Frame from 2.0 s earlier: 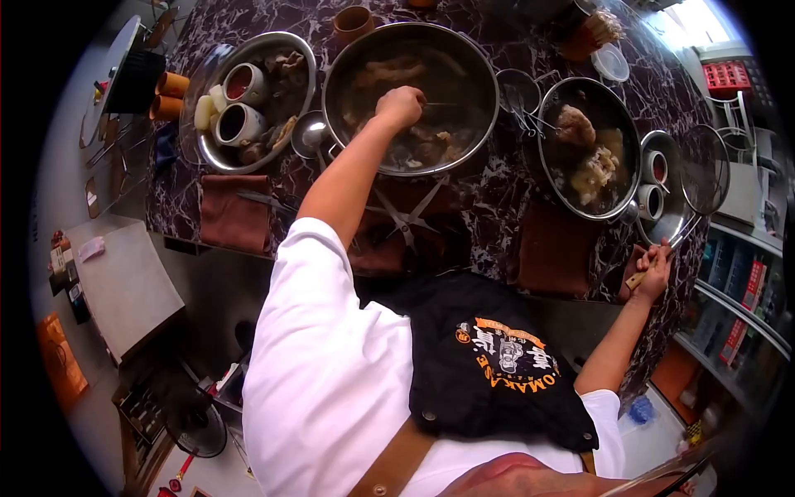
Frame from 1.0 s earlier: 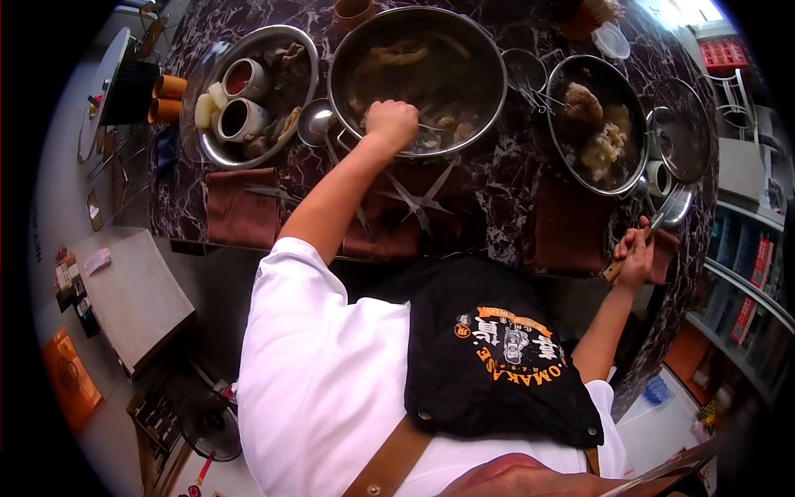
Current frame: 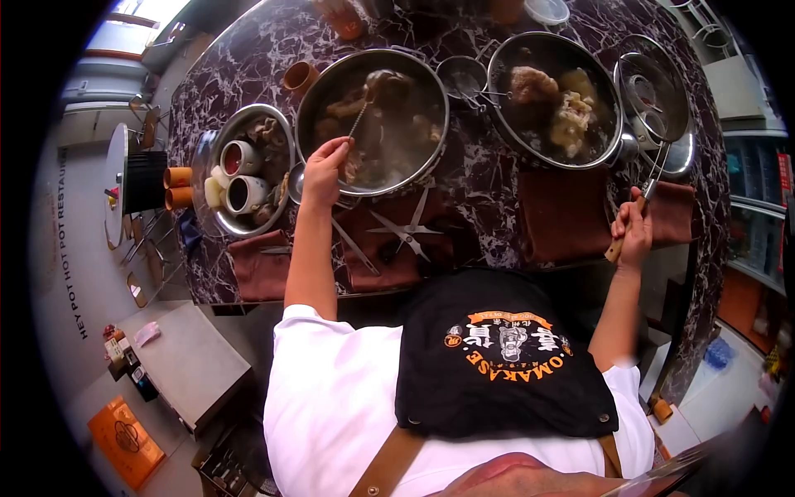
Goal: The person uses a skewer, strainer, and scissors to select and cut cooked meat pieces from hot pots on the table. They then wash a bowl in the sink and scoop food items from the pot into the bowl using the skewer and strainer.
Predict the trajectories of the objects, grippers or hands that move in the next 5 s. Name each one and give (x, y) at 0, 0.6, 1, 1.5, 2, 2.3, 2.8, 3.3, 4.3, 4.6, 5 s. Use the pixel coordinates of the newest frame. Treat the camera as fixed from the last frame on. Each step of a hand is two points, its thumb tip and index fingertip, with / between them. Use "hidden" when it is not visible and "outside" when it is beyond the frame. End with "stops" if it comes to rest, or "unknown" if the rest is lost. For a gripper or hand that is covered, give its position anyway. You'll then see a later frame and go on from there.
two-pronged metal skewer: (359, 118) (621, 67) (644, 113) (654, 113) (417, 148) (347, 155) (396, 127) (341, 148) hidden hidden hidden
wire strainer with wooden handle: (655, 124) (716, 175) (714, 202) (713, 189) (654, 90) (578, 63) (565, 88) (555, 92) (497, 154) (486, 177) (472, 206)
dark brown meat chunk: (388, 87) (642, 58) (651, 106) hidden hidden hidden hidden hidden hidden hidden hidden
left hand: (346, 142)/(350, 137) (615, 82)/(612, 78) (640, 127)/(639, 124) (653, 119)/(656, 121) (394, 175)/(393, 171) (318, 170)/(322, 169) (381, 139)/(384, 135) (322, 153)/(323, 152) (329, 212)/(333, 209) (318, 219)/(318, 220) (305, 210)/(309, 208)
right hand: (635, 204)/(633, 188) (691, 230)/(690, 219) (691, 248)/(690, 240) (687, 242)/(687, 231) (653, 176)/(643, 159) (597, 170)/(583, 153) (572, 207)/(564, 188) (565, 210)/(556, 191) (501, 184)/(492, 172) (454, 176)/(456, 171) (432, 173)/(434, 179)

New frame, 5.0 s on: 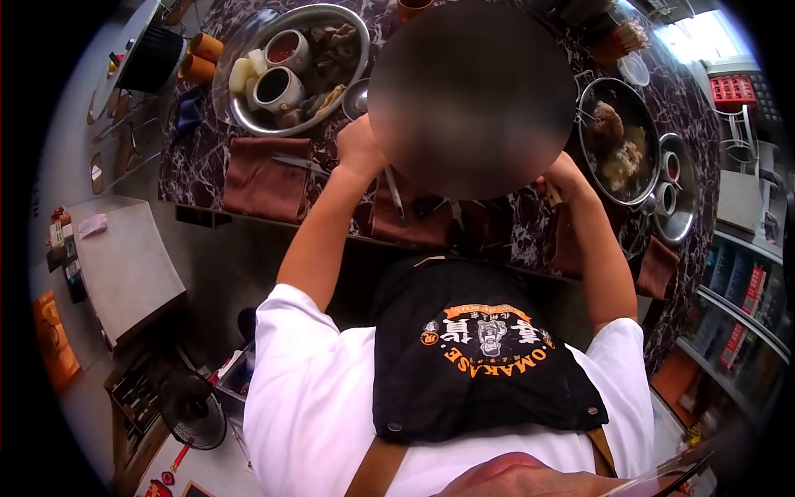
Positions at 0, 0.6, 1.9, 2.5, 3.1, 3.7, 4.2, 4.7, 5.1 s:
two-pronged metal skewer: hidden (450, 122) (277, 111) (283, 137) (355, 116) (455, 86) (453, 59) (330, 16) (329, 38)
wire strainer with wooden handle: (551, 194) (515, 94) (447, 97) (468, 77) (501, 73) (514, 74) (545, 59) (523, 60) (527, 66)
small pale meat piece: hidden (471, 111) (304, 97) stops
long strip of intestine: hidden hidden hidden hidden (443, 86) (470, 77) (476, 58) (356, 14) (344, 18)
left hand: (389, 123)/(390, 123) (435, 128)/(434, 126) (264, 123)/(270, 121) (267, 159)/(269, 157) (334, 137)/(335, 135) (442, 93)/(441, 93) (423, 81)/(431, 80) (312, 43)/(320, 38) (312, 51)/(316, 50)
right hand: (530, 150)/(524, 155) (551, 169)/(535, 168) (448, 189)/(449, 177) (500, 133)/(512, 111) (556, 120)/(559, 128) (561, 139)/(559, 146) (576, 151)/(568, 149) (553, 151)/(544, 150) (557, 154)/(549, 149)

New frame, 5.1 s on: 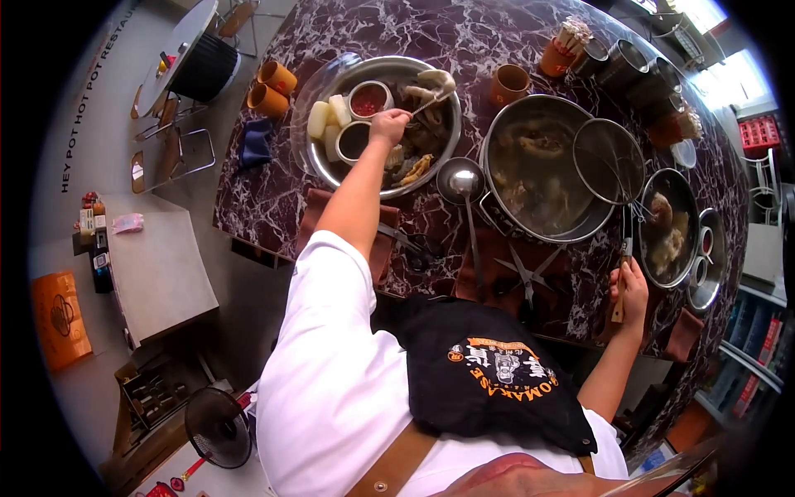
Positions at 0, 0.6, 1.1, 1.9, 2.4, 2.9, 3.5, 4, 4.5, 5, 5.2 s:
two-pronged metal skewer: (425, 106) (423, 140) (409, 124) (416, 80) (447, 171) (411, 214) (474, 206) (579, 201) (577, 198) (577, 194) (561, 186)
wire strainer with wooden handle: (612, 176) (595, 169) (595, 172) (598, 170) (545, 142) (590, 165) (598, 162) (609, 160) (614, 154) (589, 167) (589, 167)
long strip of intestine: (436, 82) (438, 112) stops
large flat slab of tripe: hidden hidden hidden hidden hidden hidden hidden hidden (599, 194) (595, 192) (579, 188)
left hand: (407, 116)/(411, 115) (407, 149)/(408, 149) (402, 134)/(404, 135) (402, 93)/(401, 92) (429, 191)/(428, 188) (397, 238)/(400, 235) (454, 225)/(454, 221) (569, 209)/(567, 207) (554, 212)/(558, 211) (552, 210)/(558, 211) (540, 204)/(545, 203)
right hand: (626, 262)/(619, 256) (614, 249)/(609, 239) (608, 256)/(606, 246) (606, 250)/(615, 234) (585, 195)/(589, 171) (631, 233)/(629, 220) (639, 244)/(637, 231) (637, 252)/(638, 238) (645, 251)/(641, 238) (593, 272)/(590, 265) (550, 306)/(559, 297)

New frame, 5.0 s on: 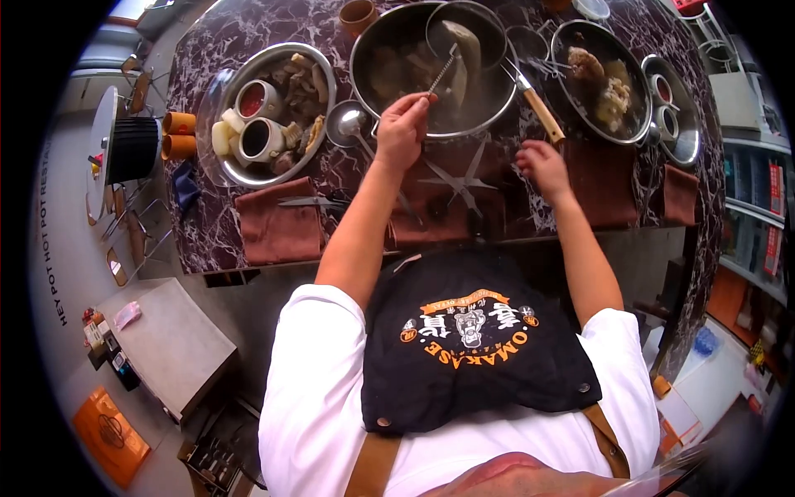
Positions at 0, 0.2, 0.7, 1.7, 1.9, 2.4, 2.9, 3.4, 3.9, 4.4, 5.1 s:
two-pronged metal skewer: (443, 71) (426, 73) (382, 69) outside (416, 17) (439, 60) (443, 52) (446, 44) (444, 47) (439, 40) (423, 45)
black-handled kitchen scissors: (458, 186) (458, 186) (461, 187) (489, 84) (505, 75) (492, 74) (502, 65) (507, 60) (500, 59) (479, 43) (477, 46)
large flat slab of tripe: (462, 60) (447, 66) (418, 68) hidden hidden hidden hidden hidden hidden hidden hidden
left hand: (423, 101)/(432, 98) (412, 102)/(418, 98) (379, 87)/(386, 85) (449, 19)/(457, 20) (402, 36)/(404, 40) (425, 73)/(432, 73) (437, 61)/(440, 64) (442, 69)/(449, 68) (447, 67)/(452, 65) (435, 60)/(440, 58) (389, 78)/(393, 79)
right hand: (527, 150)/(522, 146) (494, 205)/(498, 191) (472, 225)/(485, 209) (487, 107)/(511, 87) (505, 95)/(522, 77) (495, 97)/(510, 73) (513, 73)/(518, 63) (530, 85)/(528, 63) (510, 79)/(518, 62) (481, 46)/(492, 30) (485, 60)/(493, 36)

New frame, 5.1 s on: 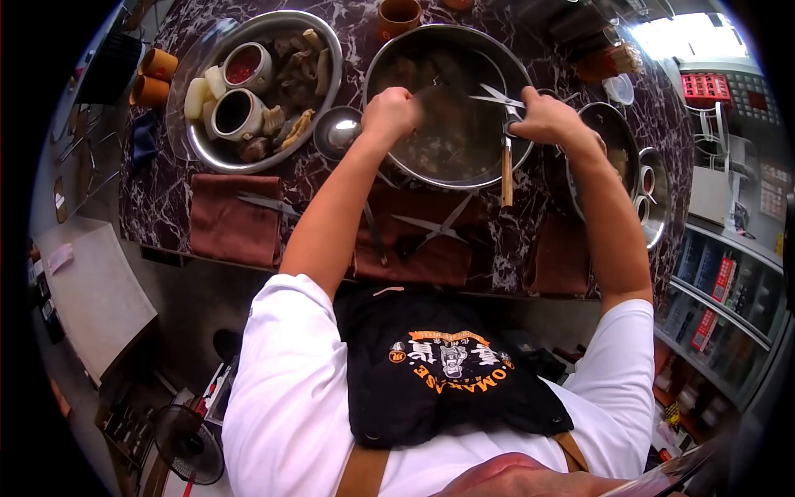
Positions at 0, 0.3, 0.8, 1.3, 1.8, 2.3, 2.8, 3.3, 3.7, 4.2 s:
two-pronged metal skewer: (454, 78) (447, 78) (455, 79) (463, 79) (470, 95) (426, 75) (382, 110) (387, 133) (405, 165) (401, 168)
black-handled kitchen scissors: (509, 103) (513, 96) (510, 91) (536, 108) (511, 106) (535, 124) (504, 142) (509, 158) (521, 202) (502, 178)
large flat slab of tripe: hidden hidden hidden (470, 55) (470, 62) (447, 53) (415, 88) (424, 109) (419, 141) (417, 141)
left hand: (408, 101)/(410, 102) (430, 95)/(432, 98) (433, 95)/(434, 97) (455, 93)/(462, 93) (463, 109)/(471, 108) (411, 92)/(422, 93) (358, 127)/(377, 127) (360, 151)/(378, 150) (392, 186)/(400, 185) (387, 191)/(395, 190)
right hand: (516, 126)/(531, 101) (525, 113)/(531, 100) (522, 106)/(524, 95) (548, 136)/(558, 113) (512, 128)/(527, 105) (548, 158)/(556, 131) (511, 173)/(519, 141) (524, 191)/(529, 159) (542, 239)/(546, 207) (525, 213)/(526, 164)

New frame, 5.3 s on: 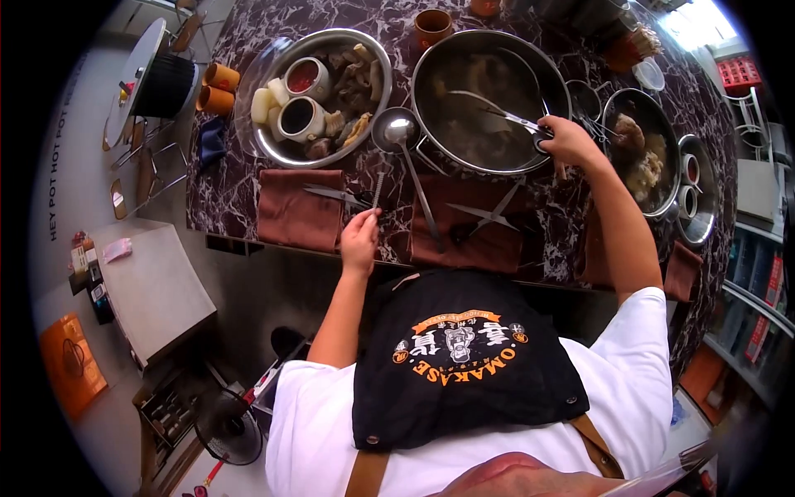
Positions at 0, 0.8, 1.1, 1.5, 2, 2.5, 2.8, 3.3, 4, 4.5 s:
two-pronged metal skewer: (378, 190) (343, 338) (350, 357) (323, 353) (353, 342) (394, 357) (396, 362) (405, 383) (380, 383) (475, 170)
black-handled kitchen scissors: (527, 124) (527, 128) (518, 146) (531, 152) (544, 164) (539, 135) (515, 142) (387, 299) (392, 293) (524, 264)
large flat slab of tripe: (478, 112) (465, 106) (454, 110) (463, 112) (483, 124) (478, 109) (444, 114) (345, 293) (370, 292) hidden
left hand: (373, 216)/(379, 210) (354, 346)/(355, 345) (357, 362)/(358, 362) (334, 361)/(335, 359) (363, 351)/(365, 349) (405, 366)/(407, 365) (407, 370)/(410, 367) (417, 390)/(418, 388) (392, 395)/(392, 392) (438, 187)/(437, 186)
right hand: (543, 143)/(543, 125) (543, 146)/(539, 130) (526, 161)/(525, 147) (533, 159)/(532, 149) (552, 177)/(550, 166) (551, 156)/(547, 136) (535, 166)/(526, 141) (406, 313)/(402, 300) (405, 305)/(406, 291) (550, 302)/(548, 273)

